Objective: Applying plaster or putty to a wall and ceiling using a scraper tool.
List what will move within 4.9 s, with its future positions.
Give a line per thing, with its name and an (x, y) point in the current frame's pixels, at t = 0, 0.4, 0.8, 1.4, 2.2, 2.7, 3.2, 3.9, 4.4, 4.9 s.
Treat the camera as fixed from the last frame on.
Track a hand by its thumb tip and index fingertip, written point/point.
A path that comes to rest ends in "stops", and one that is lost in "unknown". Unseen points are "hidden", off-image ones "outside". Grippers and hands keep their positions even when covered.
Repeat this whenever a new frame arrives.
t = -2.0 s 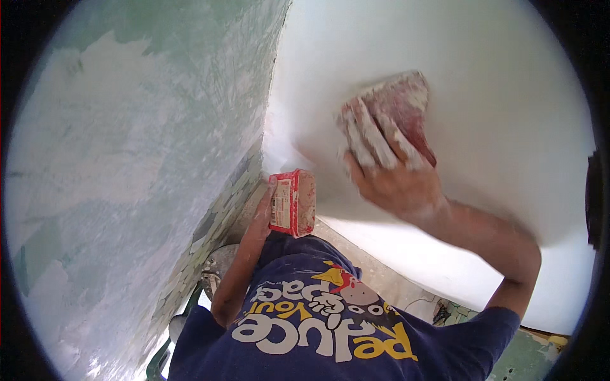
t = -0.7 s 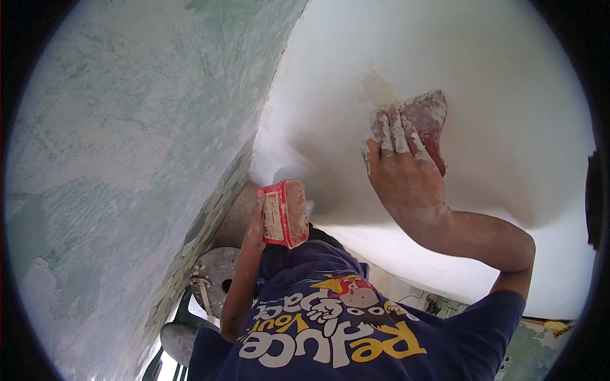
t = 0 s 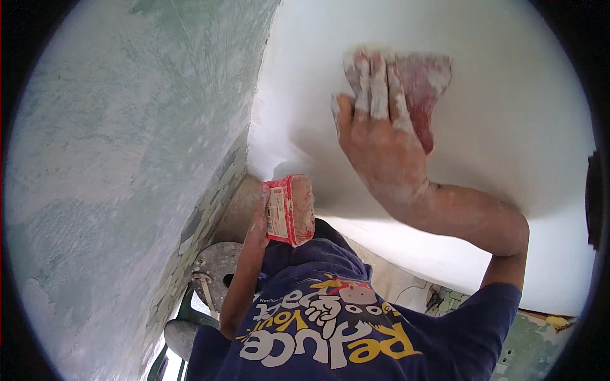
red plastic putty tub: (289, 210) (289, 212) (290, 211) (283, 214) (309, 230) (315, 231) (271, 237) (249, 196) (255, 201) (260, 197)
red putty scraper: (410, 90) (406, 58) (401, 138) (366, 160) (359, 230) (394, 235) (365, 222) (359, 142) (415, 143) (434, 144)
left hand: (263, 189)/(280, 189) (261, 191)/(279, 189) (262, 190)/(281, 187) (255, 189)/(274, 187) (270, 212)/(288, 196) (278, 208)/(301, 189) (220, 208)/(258, 187) (218, 167)/(241, 166) (228, 172)/(246, 172) (234, 168)/(254, 168)
right hand: (351, 121)/(363, 105) (338, 91)/(344, 72) (350, 158)/(351, 127) (385, 159)/(380, 156) (367, 256)/(357, 247) (406, 229)/(400, 218) (373, 211)/(370, 205) (360, 153)/(371, 147) (411, 153)/(417, 157) (424, 160)/(417, 189)

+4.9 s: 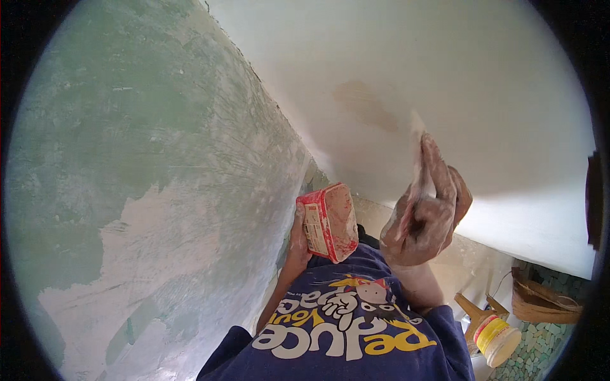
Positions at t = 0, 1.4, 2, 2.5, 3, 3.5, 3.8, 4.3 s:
red plastic putty tub: (328, 223) (335, 222) (331, 223) (332, 230) (336, 231) (347, 231) (344, 231) hidden
red putty scraper: (419, 162) (372, 148) (362, 147) (345, 138) (342, 137) (373, 141) (361, 160) (377, 171)
left hand: (299, 206)/(319, 200) (309, 204)/(327, 199) (303, 209)/(321, 202) (310, 206)/(328, 203) (315, 205)/(330, 199) (325, 207)/(340, 203) (325, 209)/(340, 204) unknown
right hand: (404, 187)/(415, 208) (377, 168)/(370, 155) (351, 169)/(342, 152) (345, 165)/(325, 130) (332, 159)/(317, 122) (353, 164)/(343, 136) (358, 190)/(343, 155) (380, 193)/(370, 172)

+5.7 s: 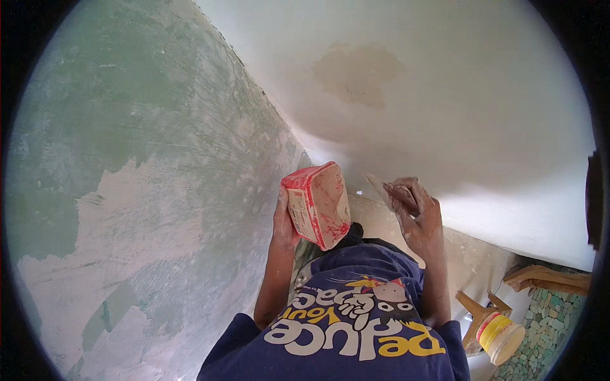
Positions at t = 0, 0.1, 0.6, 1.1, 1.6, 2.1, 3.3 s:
red plastic putty tub: (315, 205) (318, 205) (330, 195) (336, 194) (338, 191) (349, 197) (387, 226)
red putty scraper: (391, 195) (395, 200) (377, 222) (369, 217) (364, 213) (409, 221) (379, 246)
left hand: (277, 188)/(302, 178) (276, 186)/(302, 175) (291, 161)/(316, 160) (312, 159)/(330, 166) (311, 155)/(332, 164) (320, 161)/(345, 164) (411, 204)/(402, 223)
right hand: (398, 201)/(395, 187) (403, 204)/(401, 190) (397, 224)/(389, 201) (381, 228)/(371, 206) (377, 220)/(371, 204) (416, 228)/(416, 203) (379, 249)/(387, 245)

